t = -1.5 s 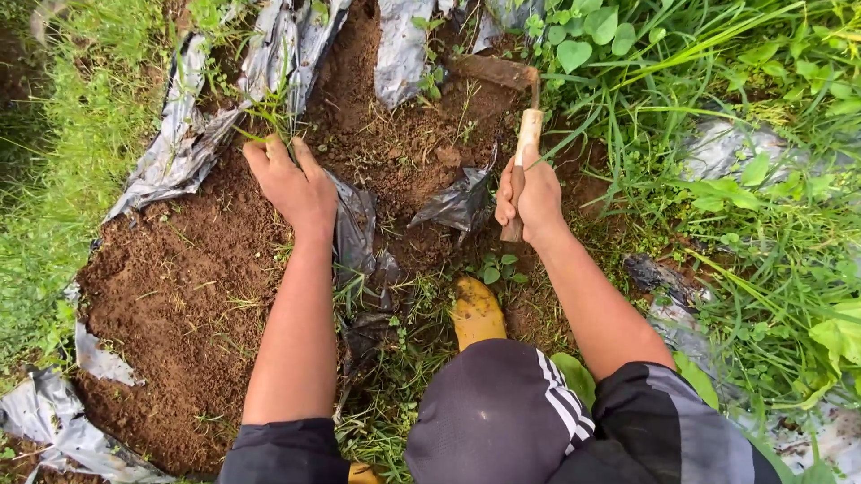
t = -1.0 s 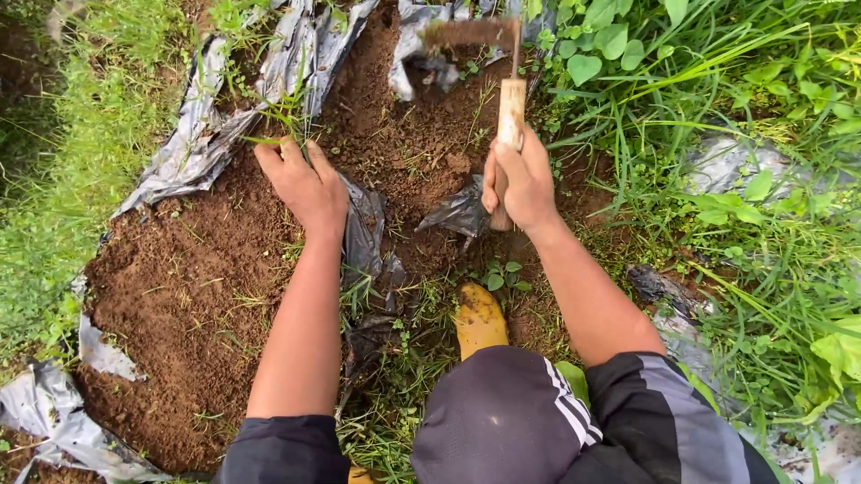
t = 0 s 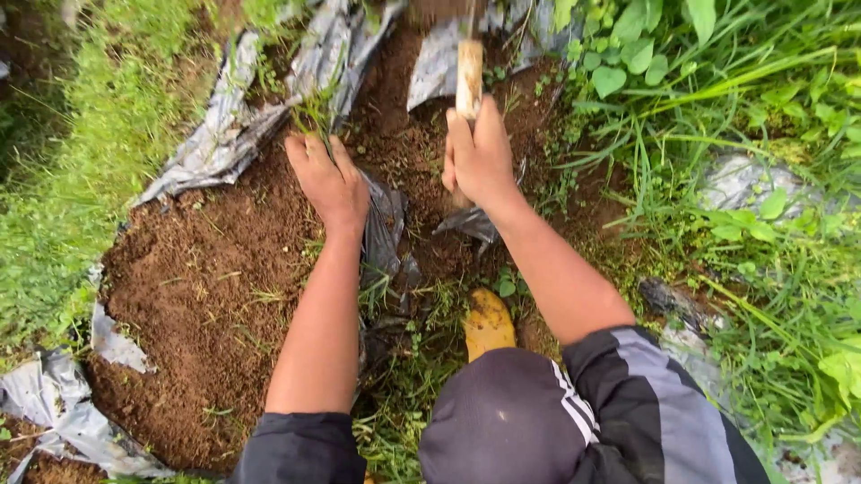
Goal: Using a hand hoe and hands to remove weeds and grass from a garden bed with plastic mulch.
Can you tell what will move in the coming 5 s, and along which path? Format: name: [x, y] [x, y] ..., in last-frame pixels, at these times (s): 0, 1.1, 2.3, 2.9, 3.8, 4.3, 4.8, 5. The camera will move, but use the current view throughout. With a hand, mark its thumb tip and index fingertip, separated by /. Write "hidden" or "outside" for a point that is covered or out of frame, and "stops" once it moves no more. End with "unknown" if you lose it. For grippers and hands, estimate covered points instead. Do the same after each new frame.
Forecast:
hand hoe with wooden handle: [470, 70] [449, 17] [314, 64] [301, 91] [314, 95] [302, 93] [315, 101] [310, 104]
tuft of long green grass: [315, 110] [345, 126] [349, 294] stops
left hand: [325, 138]/[322, 147] [359, 147]/[350, 148] [251, 273]/[208, 252] stops
right hand: [452, 114]/[451, 115] [439, 57]/[439, 67] [317, 93]/[318, 103] [306, 118]/[308, 142] [326, 125]/[322, 133] [316, 128]/[312, 135] [320, 139]/[321, 142] [317, 137]/[315, 144]

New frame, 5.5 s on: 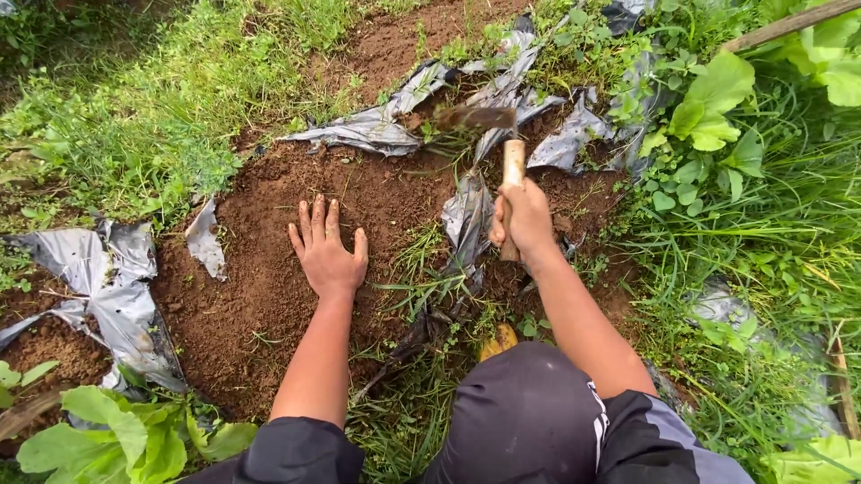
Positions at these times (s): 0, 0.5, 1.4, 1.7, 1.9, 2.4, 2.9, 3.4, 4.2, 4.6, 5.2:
hand hoe with wooden handle: [514, 160] [561, 156] [519, 111] [502, 142] [571, 147] [609, 89] [587, 86] [598, 108] [586, 134] [596, 130] [600, 125]
right hand: [509, 185]/[501, 189] [546, 176]/[542, 185] [506, 130]/[496, 148] [502, 164]/[493, 171] [557, 166]/[547, 171] [601, 101]/[579, 110] [579, 104]/[564, 114] [594, 124]/[572, 138] [588, 149]/[568, 166] [590, 142]/[570, 155] [591, 141]/[575, 148]

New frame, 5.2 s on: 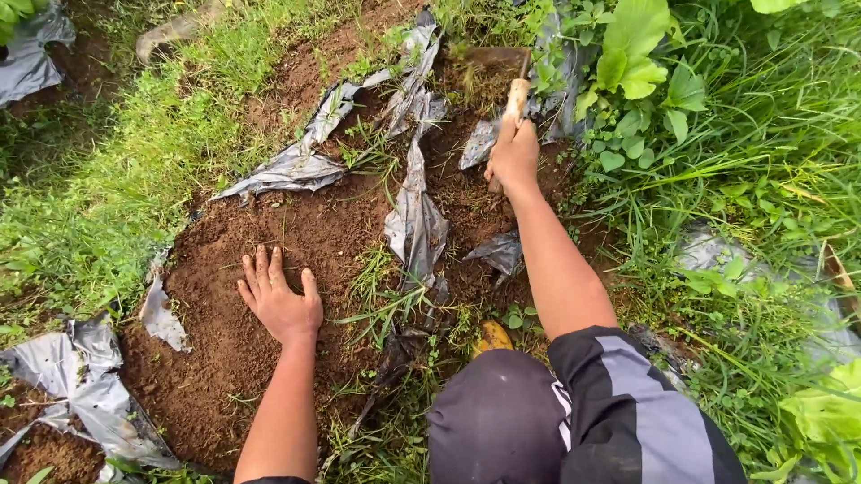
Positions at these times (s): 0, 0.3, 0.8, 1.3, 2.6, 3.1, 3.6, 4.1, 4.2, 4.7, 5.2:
hand hoe with wooden handle: [517, 98] [501, 127] [517, 114] [512, 132] [559, 98] [554, 80] [538, 86] [549, 81] [539, 102] [526, 118] [542, 47]
right hand: [510, 117]/[500, 128] [497, 148]/[490, 157] [506, 134]/[501, 142] [504, 155]/[497, 164] [543, 121]/[537, 128] [536, 106]/[535, 115] [527, 108]/[519, 115] [537, 103]/[530, 111] [531, 121]/[523, 129] [521, 132]/[513, 143] [528, 61]/[521, 74]

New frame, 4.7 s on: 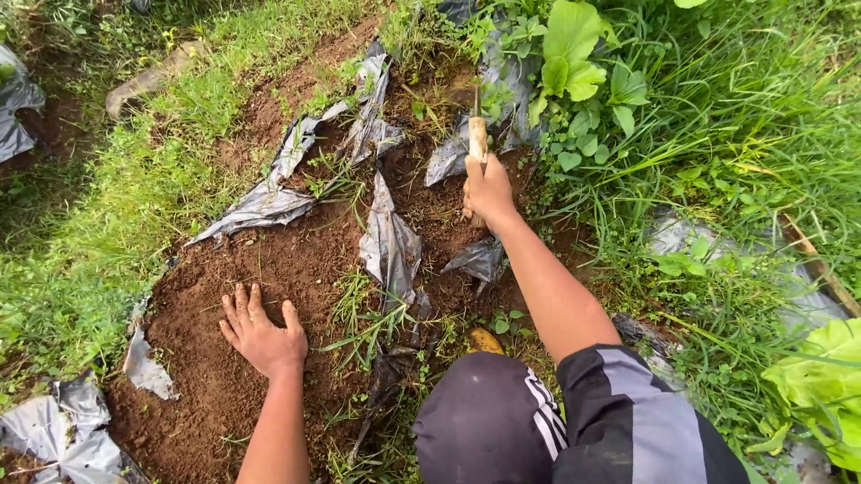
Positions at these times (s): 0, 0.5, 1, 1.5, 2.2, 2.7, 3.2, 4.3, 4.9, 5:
hand hoe with wooden handle: [478, 137] [485, 70] [485, 74] [485, 122] [533, 136] [513, 120] [517, 244] [506, 118] [488, 128] [480, 142]
left hand: [288, 302]/[256, 286] [288, 301]/[256, 287] [288, 303]/[257, 287] [289, 304]/[257, 286] [291, 303]/[258, 285] [291, 304]/[259, 286] [281, 298]/[255, 287] [380, 274]/[353, 248] stops
right hand: [475, 151]/[470, 161] [474, 84]/[470, 96] [473, 95]/[473, 103] [480, 143]/[475, 157] [514, 156]/[504, 165] [501, 141]/[493, 150] [508, 253]/[503, 260] [490, 136]/[488, 142] [475, 150]/[467, 157] [467, 170]/[461, 178]

